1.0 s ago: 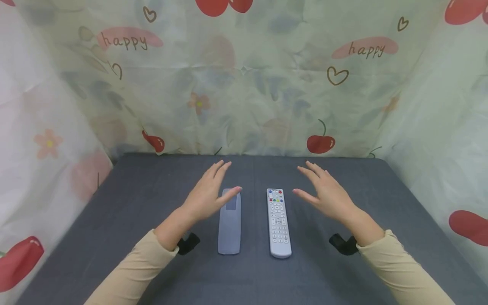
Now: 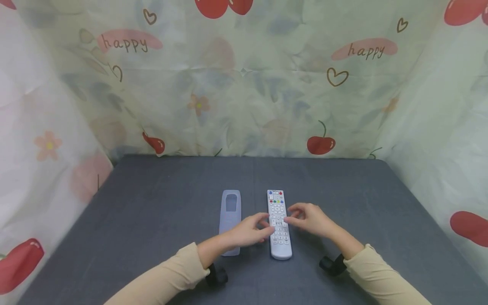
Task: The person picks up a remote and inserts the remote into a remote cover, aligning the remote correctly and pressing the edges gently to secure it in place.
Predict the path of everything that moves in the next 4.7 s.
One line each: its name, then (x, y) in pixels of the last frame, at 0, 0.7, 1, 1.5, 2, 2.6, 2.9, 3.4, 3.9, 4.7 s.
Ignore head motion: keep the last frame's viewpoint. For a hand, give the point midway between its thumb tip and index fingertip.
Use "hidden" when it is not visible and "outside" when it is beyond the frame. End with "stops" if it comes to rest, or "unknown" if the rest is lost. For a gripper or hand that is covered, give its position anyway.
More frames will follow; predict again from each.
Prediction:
white remote control: (279, 224) (279, 223) (279, 224) (274, 217) (269, 209) (263, 204) (263, 202) (262, 199) (265, 185) (260, 201)
left hand: (271, 219) (272, 224) (271, 225) (266, 215) (260, 207) (255, 202) (254, 199) (253, 196) (252, 192) (253, 191)
right hand: (285, 214) (282, 218) (282, 218) (278, 212) (273, 206) (268, 202) (267, 200) (266, 197) (269, 189) (269, 194)

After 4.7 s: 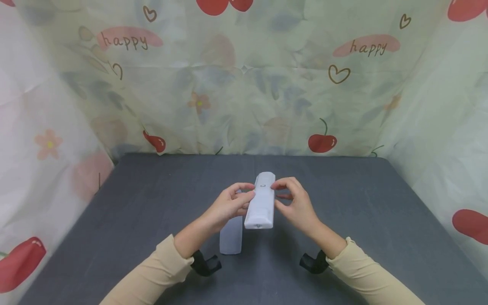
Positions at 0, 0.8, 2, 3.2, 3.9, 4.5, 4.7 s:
white remote control: (262, 199) (261, 200) (259, 198) (259, 199) (259, 199) (258, 192) (258, 188)
left hand: (254, 189) (253, 188) (253, 190) (252, 190) (252, 190) (236, 185) (226, 188)
right hand: (270, 192) (272, 186) (264, 190) (263, 191) (263, 190) (263, 185) (263, 182)

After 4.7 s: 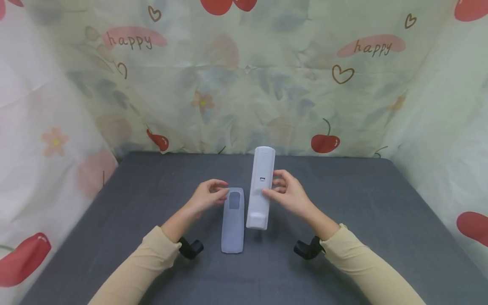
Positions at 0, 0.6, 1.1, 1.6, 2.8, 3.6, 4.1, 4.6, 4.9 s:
white remote control: (261, 187) (259, 180) (255, 177) (253, 175) (248, 178) (243, 179) (241, 179) (238, 179) (237, 180)
left hand: (229, 187) (226, 204) (226, 205) (226, 205) (227, 205) (227, 202) stops
right hand: (265, 182) (264, 176) (261, 173) (259, 172) (253, 176) (247, 172) (247, 173) (242, 172) (242, 173)

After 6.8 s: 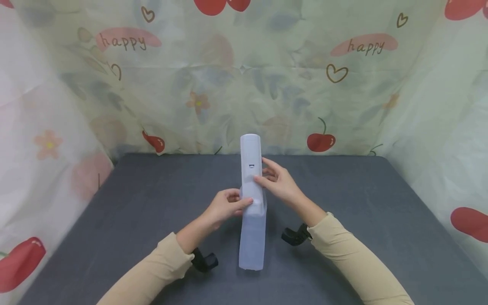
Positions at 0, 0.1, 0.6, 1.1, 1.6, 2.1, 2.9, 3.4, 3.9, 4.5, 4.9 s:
white remote control: (252, 175) (254, 174) (248, 166) (253, 166) (255, 167) (257, 170) (261, 170) (268, 164) (264, 166) (261, 170) (262, 169)
translucent silicone remote cover: (253, 228) (255, 228) (254, 218) (256, 218) (259, 221) (262, 222) (260, 220) (260, 214) stops
left hand: (250, 196) (251, 197) (249, 188) (251, 186) (254, 188) (256, 192) (255, 191) (248, 193) (249, 193) (248, 193) (249, 187)
right hand: (256, 167) (257, 167) (267, 191) (267, 192) (268, 188) (268, 188) (265, 180) (269, 175) (267, 175) (264, 180) (265, 179)

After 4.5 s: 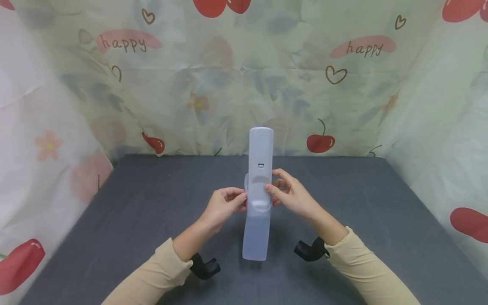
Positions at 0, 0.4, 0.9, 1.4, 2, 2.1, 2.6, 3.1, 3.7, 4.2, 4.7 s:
right hand: (264, 181) (265, 180) (268, 180) (269, 189) (271, 183) (270, 183) (269, 174) (270, 173) (264, 177) (264, 177) (268, 179)

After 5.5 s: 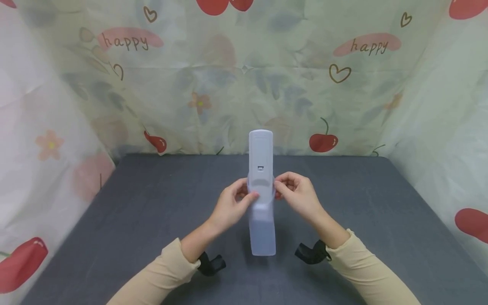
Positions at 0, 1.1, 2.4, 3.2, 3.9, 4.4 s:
white remote control: (261, 176) (268, 183) (264, 186) (266, 188) (261, 185) (261, 184)
right hand: (273, 183) (272, 170) (268, 172) (272, 172) (271, 191) (274, 187)

